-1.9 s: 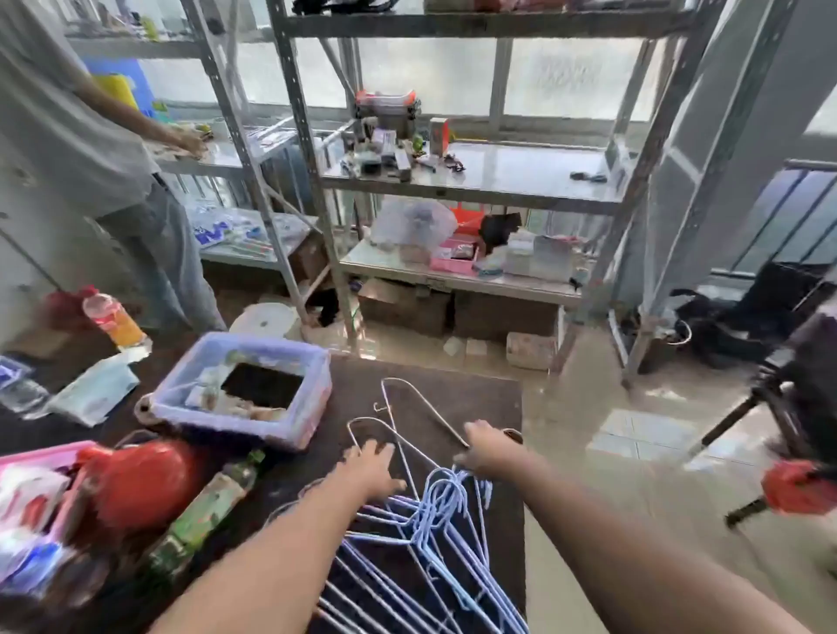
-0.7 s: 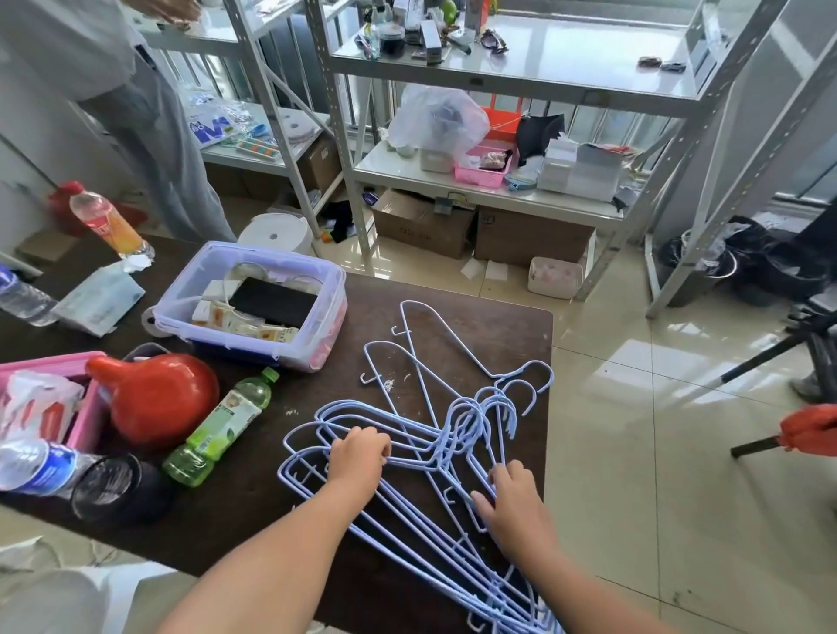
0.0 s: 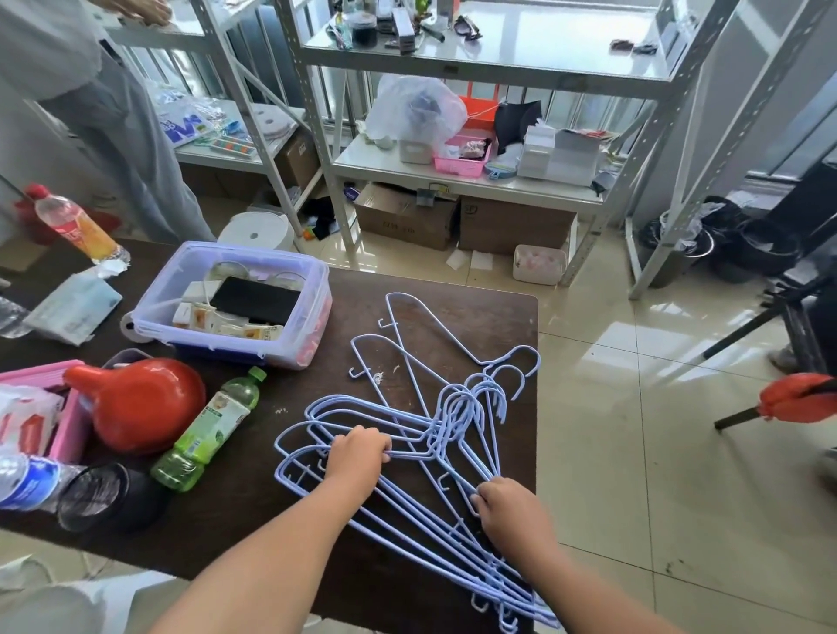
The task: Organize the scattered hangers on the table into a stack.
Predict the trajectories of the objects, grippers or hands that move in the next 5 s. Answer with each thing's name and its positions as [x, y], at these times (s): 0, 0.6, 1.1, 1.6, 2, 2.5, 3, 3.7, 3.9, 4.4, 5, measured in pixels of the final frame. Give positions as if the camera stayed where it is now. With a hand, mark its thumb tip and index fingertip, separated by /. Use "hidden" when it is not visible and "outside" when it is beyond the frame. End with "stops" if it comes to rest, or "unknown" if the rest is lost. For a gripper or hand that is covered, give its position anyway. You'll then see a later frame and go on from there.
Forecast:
bunch of light blue hangers: [416, 486] [408, 486] [409, 480] [416, 475] [424, 470] [427, 471] [423, 466] [418, 458] [416, 467] [419, 458] [424, 457]
left hand: [383, 445]/[383, 447] [381, 434]/[380, 440] [366, 438]/[380, 436] [380, 430]/[380, 433] [394, 422]/[398, 422] [390, 425]/[397, 435] [387, 420]/[402, 411] [369, 416]/[385, 414] [379, 431]/[383, 420] [376, 417]/[387, 408] [382, 415]/[387, 417]
right hand: [474, 484]/[483, 499] [476, 497]/[478, 498] [469, 492]/[476, 508] [492, 496]/[499, 492] [489, 501]/[499, 504] [495, 493]/[501, 497] [488, 489]/[502, 493] [493, 479]/[494, 473] [496, 482]/[499, 469] [490, 477]/[499, 480] [494, 474]/[506, 485]

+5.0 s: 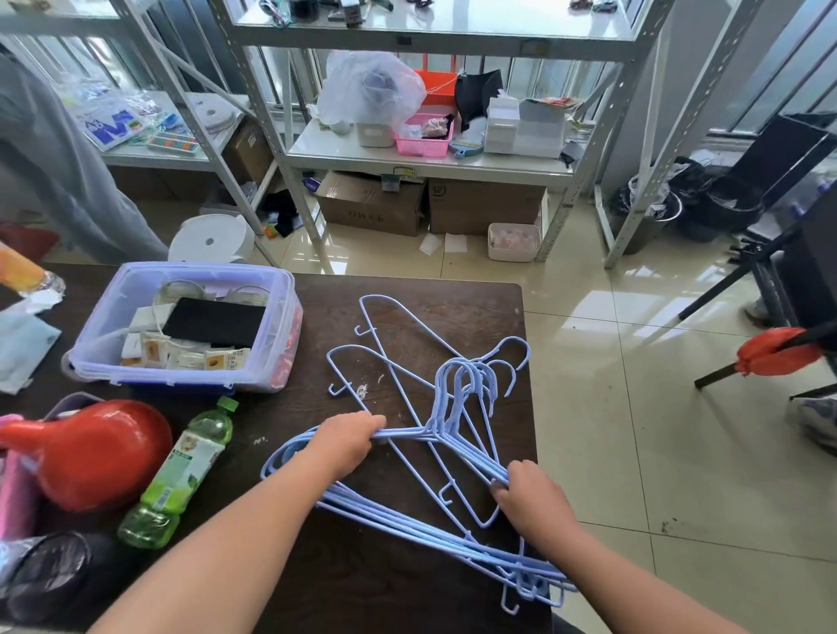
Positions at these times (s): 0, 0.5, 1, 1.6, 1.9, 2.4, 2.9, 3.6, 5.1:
bunch of light blue hangers: [421, 476] [421, 483] [422, 483] [422, 478] [425, 474] [432, 485] [429, 491] [443, 428] [448, 518]
left hand: [371, 434]/[377, 434] [371, 436]/[381, 419] [378, 440]/[375, 431] [374, 433]/[376, 432] [381, 420]/[385, 417] [360, 466]/[376, 437] [362, 450]/[366, 448] [393, 359]/[399, 356] [381, 479]/[382, 473]
right hand: [496, 482]/[511, 494] [503, 487]/[510, 501] [500, 493]/[514, 497] [510, 498]/[513, 508] [489, 501]/[506, 502] [501, 506]/[518, 513] [502, 502]/[513, 509] [494, 457]/[509, 465] [541, 532]/[544, 540]

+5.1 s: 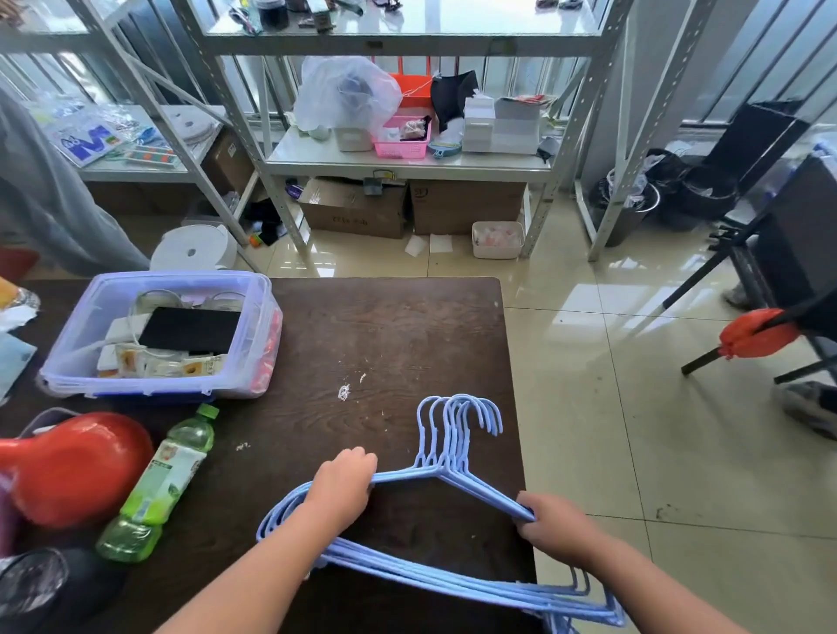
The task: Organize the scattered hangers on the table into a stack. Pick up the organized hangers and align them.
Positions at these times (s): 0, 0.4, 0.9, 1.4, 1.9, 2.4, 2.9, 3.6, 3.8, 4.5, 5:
bunch of light blue hangers: [434, 512] [413, 479] [410, 486] [413, 486] [430, 500] [451, 517] [426, 519] [419, 519] [417, 524] [412, 508] [421, 484]
left hand: [366, 478]/[366, 472] [330, 492]/[341, 469] [350, 525]/[346, 467] [461, 477]/[417, 438] [465, 486]/[453, 465] [436, 497]/[441, 454] [421, 475]/[421, 445] [414, 484]/[403, 448] [399, 480]/[392, 441] [399, 453]/[396, 412] [415, 450]/[419, 402]
right hand: [527, 521]/[529, 528] [525, 496]/[518, 489] [528, 508]/[512, 493] [533, 503]/[516, 487] [524, 540]/[525, 519] [511, 593]/[528, 552] [470, 593]/[483, 582] [468, 596]/[479, 581] [472, 590]/[477, 570] [497, 584]/[465, 480] [528, 529]/[485, 459]

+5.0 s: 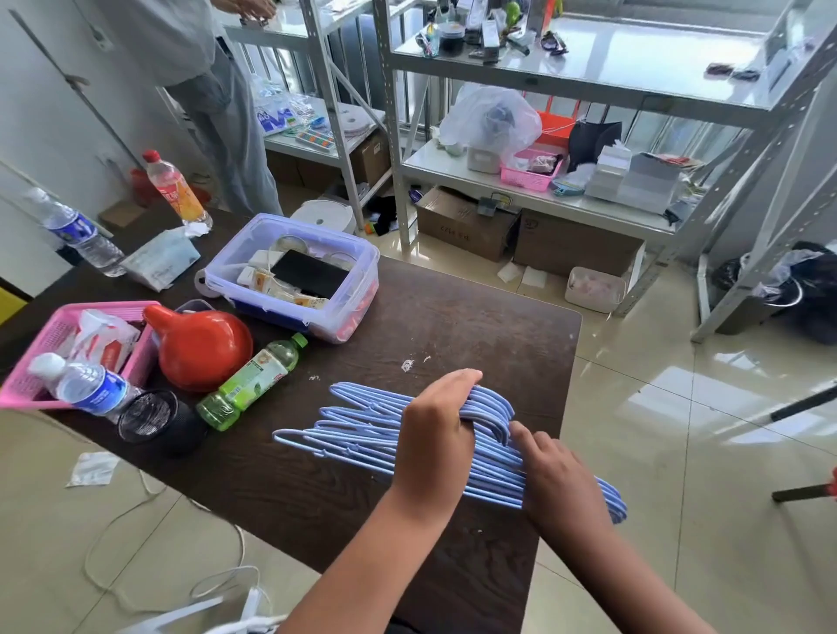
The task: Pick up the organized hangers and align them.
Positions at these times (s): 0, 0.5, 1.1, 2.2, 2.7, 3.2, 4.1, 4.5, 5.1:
bunch of light blue hangers: [451, 451] [436, 489] [430, 474] [429, 474] [429, 474] [429, 474] [432, 473] [424, 472] [424, 471]
left hand: [459, 405]/[475, 367] [488, 390]/[489, 351] [319, 471]/[310, 437] unknown
right hand: [534, 537]/[514, 459] [523, 489]/[514, 478] [499, 473]/[483, 475] unknown

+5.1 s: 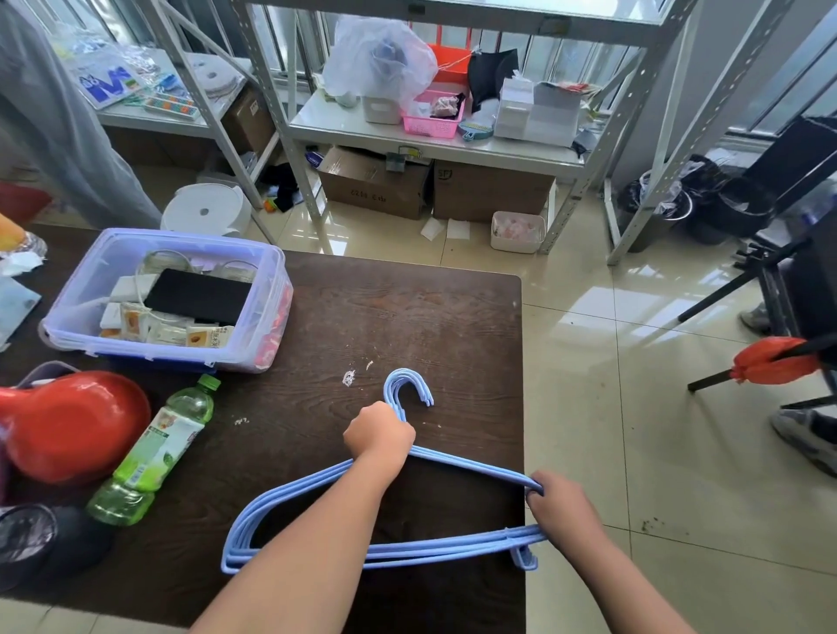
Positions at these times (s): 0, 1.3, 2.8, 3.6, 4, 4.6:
bunch of light blue hangers: [395, 494] [402, 495] [410, 494] stops
left hand: [395, 428]/[387, 423] [403, 407]/[393, 420] [285, 496]/[285, 496] [346, 495]/[343, 473] [356, 465]/[359, 466] [395, 450]/[395, 443]
right hand: [538, 494]/[533, 503] [531, 489]/[535, 503] [556, 506]/[562, 529] [477, 476]/[481, 457] [462, 457]/[461, 464] [423, 448]/[422, 437]

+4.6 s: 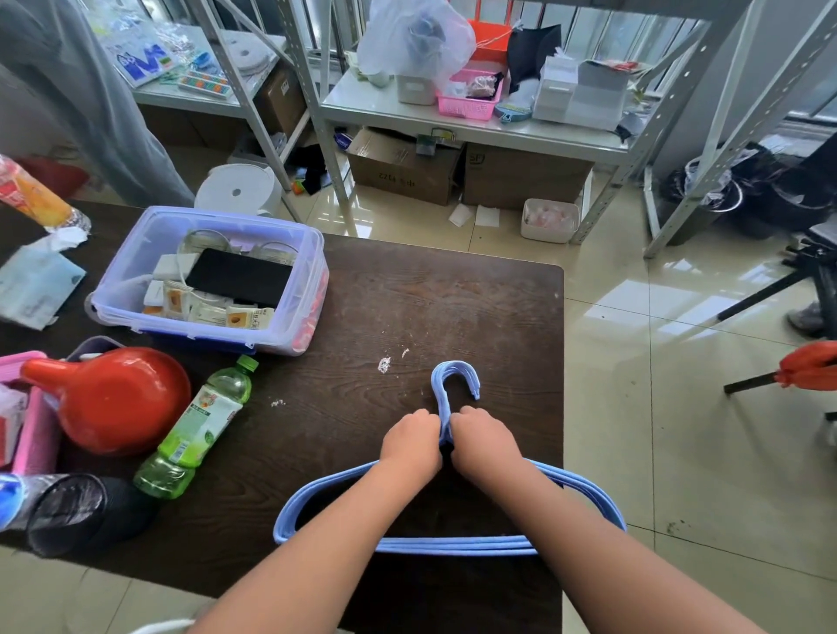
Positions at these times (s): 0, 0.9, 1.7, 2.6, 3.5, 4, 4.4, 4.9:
left hand: [432, 441]/[432, 433] [403, 463]/[399, 442] [356, 482]/[357, 465] [351, 530]/[329, 440] [310, 549]/[331, 463] [305, 539]/[331, 467] [309, 560]/[322, 457] [303, 515]/[302, 511]
right hand: [460, 440]/[458, 428] [511, 471]/[523, 464] [574, 490]/[585, 498] [604, 551]/[600, 456] [616, 538]/[585, 482] [608, 531]/[590, 485] [628, 553]/[604, 475] [593, 523]/[590, 525]

